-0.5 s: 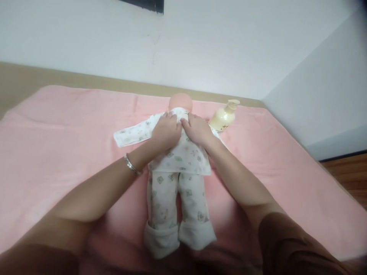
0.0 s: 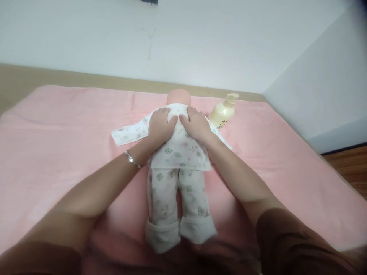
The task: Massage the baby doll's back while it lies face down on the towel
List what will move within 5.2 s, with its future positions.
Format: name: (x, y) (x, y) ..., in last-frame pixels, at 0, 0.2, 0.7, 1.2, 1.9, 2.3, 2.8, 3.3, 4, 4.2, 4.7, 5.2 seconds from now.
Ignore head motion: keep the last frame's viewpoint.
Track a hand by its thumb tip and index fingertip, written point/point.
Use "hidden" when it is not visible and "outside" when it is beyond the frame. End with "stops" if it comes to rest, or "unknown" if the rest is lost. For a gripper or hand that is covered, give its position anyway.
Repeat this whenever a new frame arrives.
left hand: (174, 117)/(170, 111) (174, 117)/(169, 110) (176, 117)/(167, 109) (177, 121)/(174, 122) (176, 118)/(173, 122) (173, 117)/(173, 117) (175, 119)/(175, 122) (173, 116)/(172, 114) (173, 116)/(174, 118) (173, 116)/(174, 118) (172, 116)/(175, 118) (167, 110)/(168, 110)
right hand: (181, 115)/(184, 112) (182, 114)/(185, 114) (181, 122)/(184, 123) (181, 114)/(185, 112) (182, 116)/(183, 119) (181, 121)/(184, 121) (181, 117)/(185, 116) (179, 116)/(184, 113) (182, 115)/(181, 100) (179, 119)/(176, 109) (179, 119)/(171, 109) (214, 91)/(218, 64)

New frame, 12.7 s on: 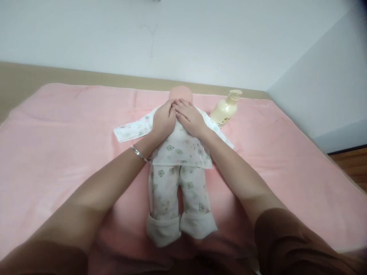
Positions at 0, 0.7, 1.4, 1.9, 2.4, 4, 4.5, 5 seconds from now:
left hand: (172, 108)/(178, 101) (168, 112)/(173, 108) (167, 113)/(173, 108) (166, 113)/(173, 107) (175, 115)/(173, 113) (177, 117)/(176, 125) (176, 113)/(176, 111) (176, 115)/(180, 114)
right hand: (177, 112)/(169, 105) (182, 115)/(175, 105) (179, 118)/(179, 107) (177, 117)/(180, 103) (183, 113)/(188, 104) (183, 116)/(185, 118) (184, 115)/(184, 113) (183, 115)/(185, 115)

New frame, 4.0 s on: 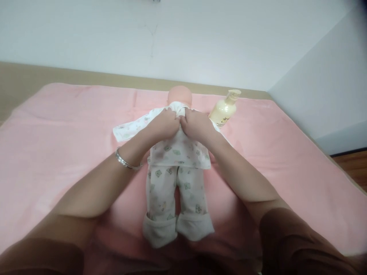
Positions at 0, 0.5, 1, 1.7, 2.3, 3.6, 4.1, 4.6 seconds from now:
left hand: (176, 117)/(175, 125) (174, 113)/(175, 110) (175, 115)/(178, 114) (172, 116)/(174, 120) (176, 118)/(179, 118) (174, 114)/(175, 114) (172, 116)/(175, 119) (174, 122)/(177, 125)
right hand: (181, 116)/(184, 119) (182, 115)/(183, 113) (182, 115)/(183, 115) (183, 118)/(185, 120) (182, 114)/(186, 114) (181, 114)/(184, 111) (180, 116)/(181, 115) unknown

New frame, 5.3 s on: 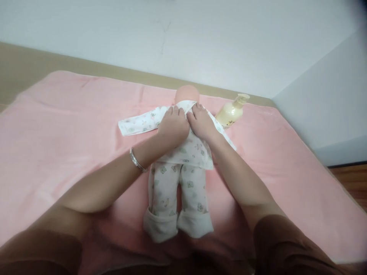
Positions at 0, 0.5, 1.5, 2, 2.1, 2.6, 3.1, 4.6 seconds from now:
left hand: (185, 121)/(186, 119) (176, 111)/(179, 111) unknown
right hand: (190, 112)/(189, 111) (181, 125)/(179, 115) (192, 113)/(181, 103) (185, 118)/(175, 106) (183, 122)/(174, 112) (180, 125)/(169, 112) (244, 84)/(252, 49) (229, 76)/(225, 99)

